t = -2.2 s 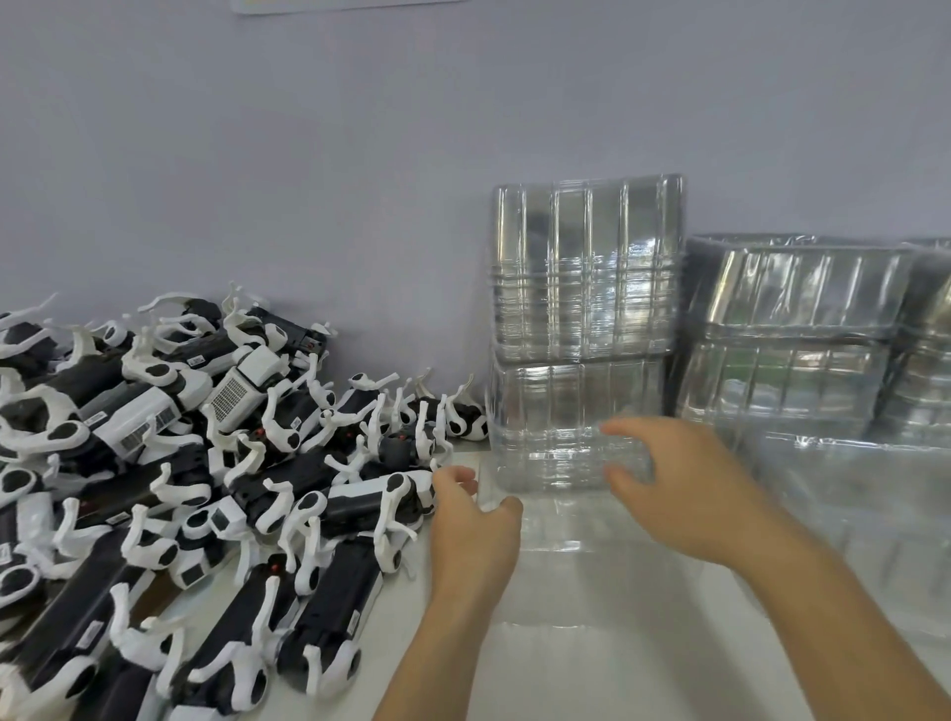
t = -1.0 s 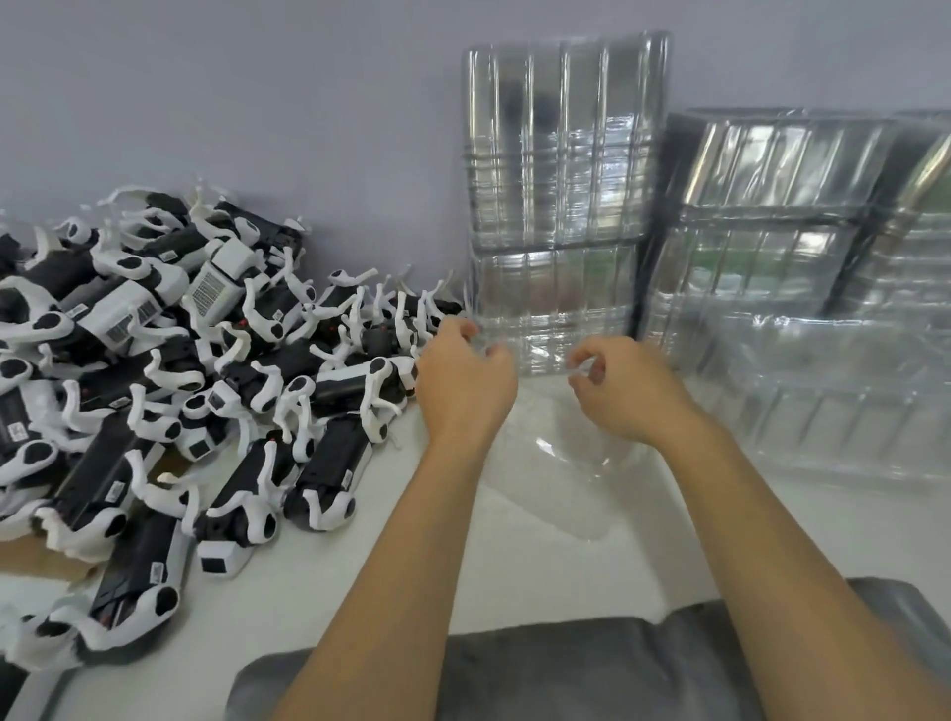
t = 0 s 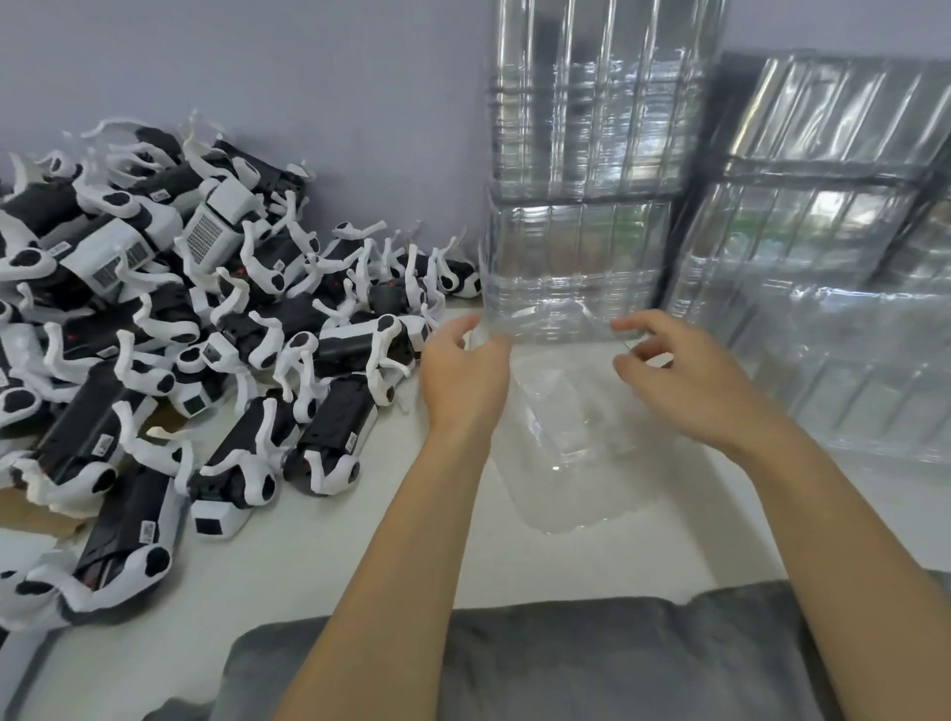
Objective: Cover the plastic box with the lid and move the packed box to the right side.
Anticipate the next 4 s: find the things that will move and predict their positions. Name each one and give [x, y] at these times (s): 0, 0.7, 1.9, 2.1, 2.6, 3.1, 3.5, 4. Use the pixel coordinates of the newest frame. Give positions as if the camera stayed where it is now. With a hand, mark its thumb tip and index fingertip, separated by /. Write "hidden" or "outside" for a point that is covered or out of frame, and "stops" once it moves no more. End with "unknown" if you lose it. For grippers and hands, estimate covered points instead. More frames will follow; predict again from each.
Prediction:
clear plastic molded tray: [572, 431] [543, 421] [554, 399] [558, 399] [551, 399] stops
black and white robot dog toy: [351, 348] [351, 348] [351, 348] [351, 348] [351, 348] [379, 336] [375, 288] [352, 168]
left hand: [499, 331]/[474, 306] [504, 302]/[490, 299] [477, 343]/[490, 295] [470, 344]/[488, 301] [452, 301]/[463, 262] [392, 360]/[403, 311] [366, 304]/[357, 262] [369, 173]/[330, 120]
right hand: [613, 352]/[601, 322] [628, 348]/[619, 365] [593, 378]/[584, 382] [645, 322]/[632, 348] [614, 351]/[598, 325] [617, 352]/[600, 331] [615, 352]/[598, 331] [617, 350]/[603, 324]

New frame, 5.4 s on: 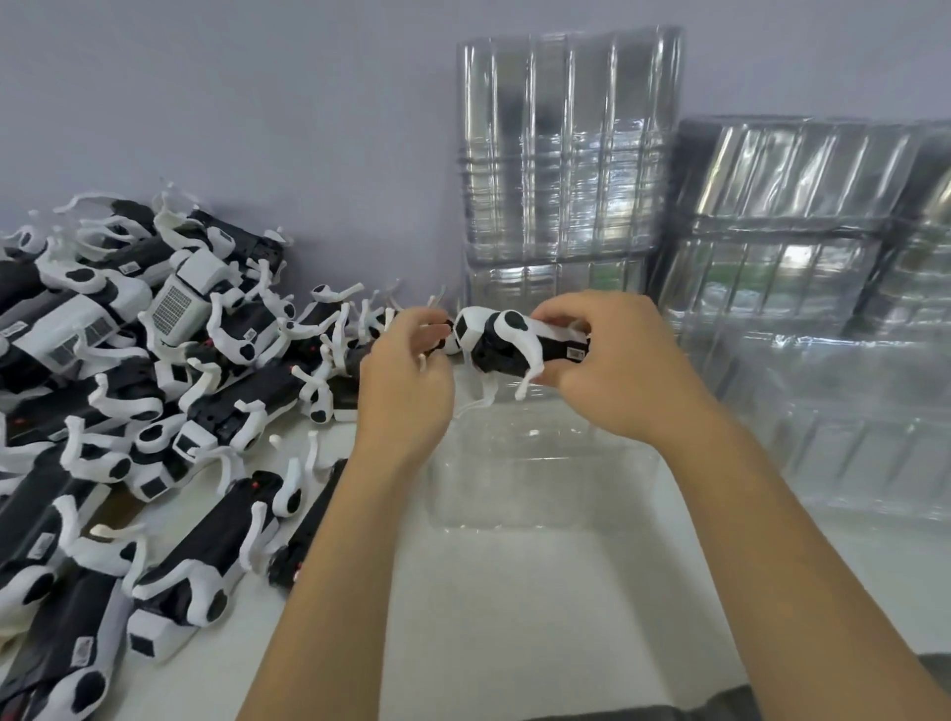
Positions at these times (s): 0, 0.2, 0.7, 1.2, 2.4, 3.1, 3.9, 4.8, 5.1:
black and white robot dog toy: [520, 342] [517, 353] [519, 393] [521, 400] [525, 407] [524, 417] [524, 418] [540, 420] [539, 419]
left hand: [425, 359]/[452, 318] [402, 353]/[432, 300] [462, 362]/[465, 333] [482, 373]/[485, 381] [475, 391]/[482, 384] [464, 412]/[470, 380] [503, 390]/[470, 375] [505, 384]/[477, 372] [507, 380]/[476, 369]
right hand: [526, 366]/[523, 340] [528, 376]/[521, 350] [514, 415]/[526, 406] [524, 424]/[508, 403] [524, 427]/[513, 410] [533, 428]/[522, 424] [528, 433]/[513, 425] [566, 393]/[582, 388] [570, 394]/[589, 391]

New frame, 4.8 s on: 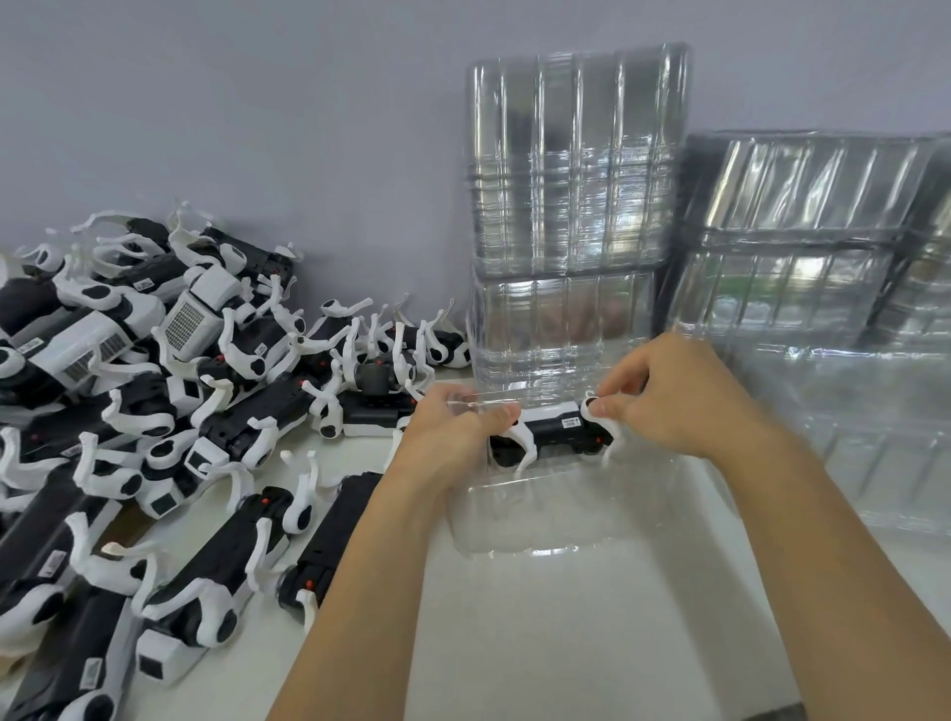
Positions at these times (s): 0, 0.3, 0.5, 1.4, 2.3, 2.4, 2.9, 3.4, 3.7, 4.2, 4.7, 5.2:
black and white robot dog toy: [551, 434] [550, 433] [550, 435] [550, 434] [540, 438] [541, 439] [551, 434] [554, 434] [559, 427] [549, 435] [530, 440] [548, 438]
left hand: [516, 398]/[487, 386] [517, 394]/[486, 382] [517, 396]/[486, 386] [517, 394]/[486, 388] [477, 373]/[482, 382] [478, 375]/[481, 382] [470, 396]/[482, 386] [480, 401]/[486, 380] [495, 396]/[492, 368] [478, 380]/[491, 372] [474, 388]/[485, 386] [475, 394]/[485, 392]
right hand: [578, 407]/[594, 401] [581, 408]/[601, 405] [576, 396]/[589, 405] [578, 403]/[588, 405] [499, 415]/[501, 415] [499, 416]/[501, 417] [583, 385]/[581, 349] [583, 397]/[623, 389] [593, 403]/[625, 392] [507, 394]/[513, 368] [504, 425]/[494, 419] [570, 402]/[578, 384]

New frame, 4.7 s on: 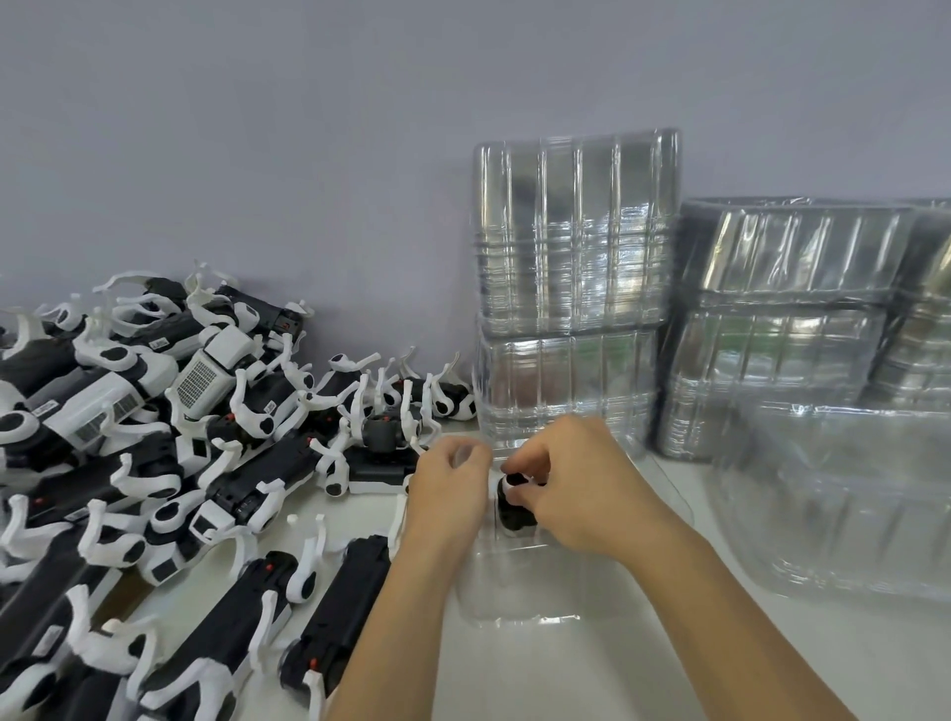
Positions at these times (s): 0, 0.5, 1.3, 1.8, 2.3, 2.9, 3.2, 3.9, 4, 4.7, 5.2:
clear plastic molded tray: [559, 550] [562, 545] [563, 545] [563, 545] [562, 542] [567, 538] [567, 539] [572, 472] [590, 441] [566, 344] [565, 342]
black and white robot dog toy: [538, 500] [556, 497] [557, 496] [551, 494] [563, 494] [568, 497] [568, 496] [576, 457] [589, 426] [544, 316] [543, 314]
left hand: [481, 446]/[492, 443] [482, 452]/[492, 450] [485, 452]/[493, 443] [485, 449]/[491, 442] [595, 480]/[587, 430] [610, 566]/[579, 463] [615, 573]/[579, 475] [634, 534]/[608, 409] [643, 516]/[620, 385] [606, 416]/[557, 291] [609, 410]/[557, 290]
right hand: [511, 484]/[502, 478] [578, 462]/[585, 442] [583, 486]/[587, 471] [515, 515]/[526, 474] [599, 436]/[579, 435] [600, 436]/[578, 433] [598, 435]/[574, 435] [635, 364]/[611, 362] [668, 325]/[644, 322] [650, 302]/[639, 247] [655, 303]/[649, 241]

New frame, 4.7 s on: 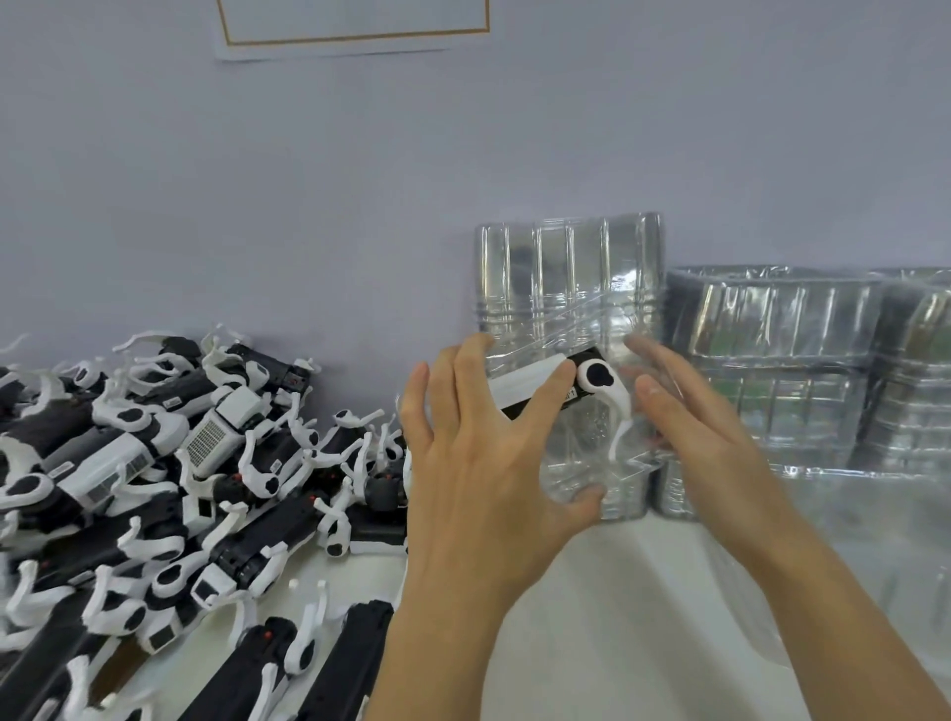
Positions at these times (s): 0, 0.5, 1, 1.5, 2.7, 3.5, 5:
clear plastic molded tray: [562, 413] [560, 412] [451, 402] [418, 420] [467, 436] [513, 464] [441, 427]
black and white robot dog toy: [541, 387] [540, 385] [461, 397] [445, 396] [490, 407] [537, 439] [463, 405]
left hand: [601, 484]/[552, 363] [604, 478]/[552, 363] [429, 385]/[465, 383] [358, 409]/[442, 405] [425, 414]/[500, 424] [490, 421]/[521, 419] [394, 421]/[476, 415]
right hand: [638, 378]/[626, 325] [643, 379]/[635, 321] [565, 418]/[555, 391] [501, 458]/[493, 422] [553, 425]/[533, 435] [565, 392]/[562, 365] [509, 457]/[496, 426]

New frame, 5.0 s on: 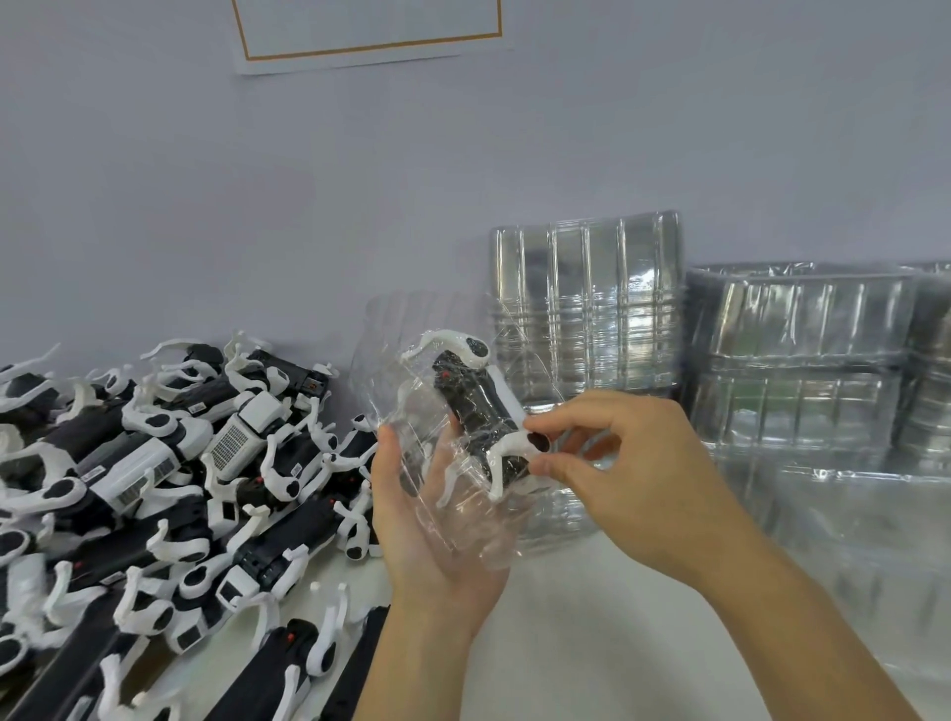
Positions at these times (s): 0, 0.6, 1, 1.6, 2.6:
clear plastic molded tray: [458, 431] [510, 438] [575, 471] [615, 593] outside
black and white robot dog toy: [480, 409] [522, 421] [564, 439] [599, 567] outside
clear ribbed plastic lid: [856, 565] [856, 565] [856, 565] outside hidden
left hand: [412, 425]/[493, 418] [502, 416]/[530, 403] [576, 457]/[570, 417] [673, 663]/[620, 498] [627, 554]/[643, 546]
right hand: [527, 461]/[514, 429] [559, 406]/[552, 331] [736, 419]/[744, 380] [772, 559]/[793, 527] unknown

